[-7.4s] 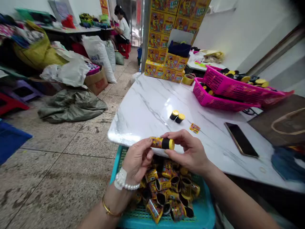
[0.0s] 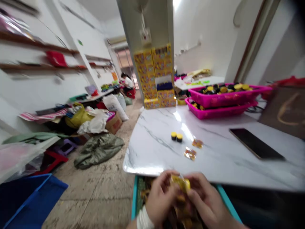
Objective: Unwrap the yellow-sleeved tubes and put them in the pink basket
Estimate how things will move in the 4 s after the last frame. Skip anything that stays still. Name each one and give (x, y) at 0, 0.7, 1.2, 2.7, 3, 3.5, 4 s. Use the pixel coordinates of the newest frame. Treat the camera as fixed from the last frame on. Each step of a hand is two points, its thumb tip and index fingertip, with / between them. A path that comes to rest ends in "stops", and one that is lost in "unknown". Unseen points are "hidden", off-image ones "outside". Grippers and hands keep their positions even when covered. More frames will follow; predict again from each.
black tube with yellow cap: (182, 184) (180, 190) (182, 198) hidden hidden hidden hidden
yellow printed sleeve: (179, 183) (178, 185) (180, 195) hidden hidden hidden hidden
yellow printed sleeve: (190, 154) (190, 154) (190, 154) (189, 154) (186, 154) (180, 173) (177, 169)
left hand: (182, 187)/(179, 181) (180, 184)/(181, 193) (180, 190)/(184, 198) (181, 183)/(180, 180) (179, 164)/(175, 161) (177, 169)/(177, 173) (176, 180)/(180, 177)

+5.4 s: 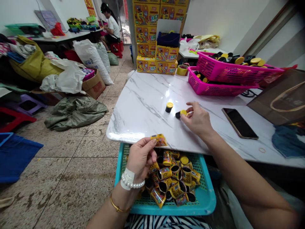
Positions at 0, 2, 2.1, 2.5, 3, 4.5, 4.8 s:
black tube with yellow cap: (181, 114) hidden (164, 140) (162, 111) (159, 119) (167, 113) (166, 114)
yellow printed sleeve: (159, 141) hidden (157, 138) (157, 111) (157, 119) (164, 114) (164, 114)

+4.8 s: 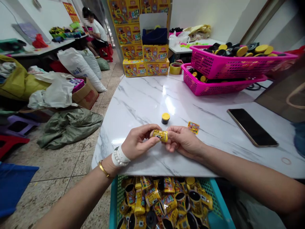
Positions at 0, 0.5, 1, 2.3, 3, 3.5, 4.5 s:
black tube with yellow cap: (162, 136) (160, 139) (160, 138) (179, 194) hidden hidden hidden
yellow printed sleeve: (159, 135) (158, 138) (158, 137) (173, 193) hidden hidden hidden
yellow printed sleeve: (193, 128) (193, 128) (193, 128) (193, 128) (193, 128) (193, 129) (166, 174)
left hand: (160, 138)/(161, 132) (157, 133)/(158, 137) (157, 131)/(159, 139) (181, 197)/(177, 183) (176, 202)/(175, 195) (177, 191)/(178, 186) (164, 171)/(164, 178)
right hand: (164, 133)/(166, 138) (164, 144)/(165, 138) (164, 141)/(161, 133) (190, 205)/(179, 185) (199, 139)/(196, 130) (198, 134)/(198, 136) (169, 169)/(167, 167)

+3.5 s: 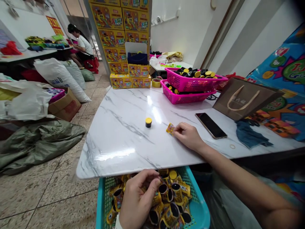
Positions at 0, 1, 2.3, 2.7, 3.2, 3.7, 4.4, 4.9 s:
black tube with yellow cap: (149, 122) (149, 122) (149, 122) (149, 122) (146, 120) (145, 124) (146, 124) (141, 129)
yellow printed sleeve: (171, 129) (149, 164) (140, 171) (126, 144) (136, 126) (137, 127) (141, 125) (138, 129)
left hand: (158, 177)/(159, 174) (147, 162)/(148, 168) (139, 176)/(138, 176) (125, 144)/(125, 144) (132, 127)/(132, 126) (134, 127)/(135, 126) (143, 125)/(143, 124) (145, 131)/(146, 125)
right hand: (174, 133)/(175, 134) (151, 160)/(150, 159) (142, 175)/(146, 181) (149, 127)/(145, 116) (148, 121)/(146, 115) (146, 127)/(144, 121) (149, 126)/(145, 118) (146, 131)/(143, 126)

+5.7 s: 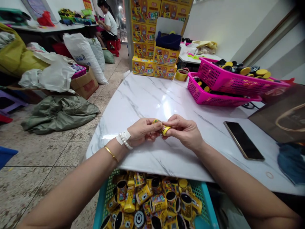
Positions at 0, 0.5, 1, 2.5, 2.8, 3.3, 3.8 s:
teal plastic basket of sleeved tubes: (153, 204) (153, 204) (153, 204) (153, 204) (153, 204) (153, 204) outside
left hand: (165, 124)/(163, 130) (166, 124)/(165, 129) (163, 119)/(162, 126) (166, 121)/(165, 132) (164, 121)/(163, 127) (100, 213)/(97, 200) outside
right hand: (167, 134)/(165, 124) (169, 136)/(170, 131) (164, 133)/(164, 122) (165, 130)/(166, 127) (166, 130)/(168, 128) (205, 205)/(199, 198) (220, 214)/(213, 198)

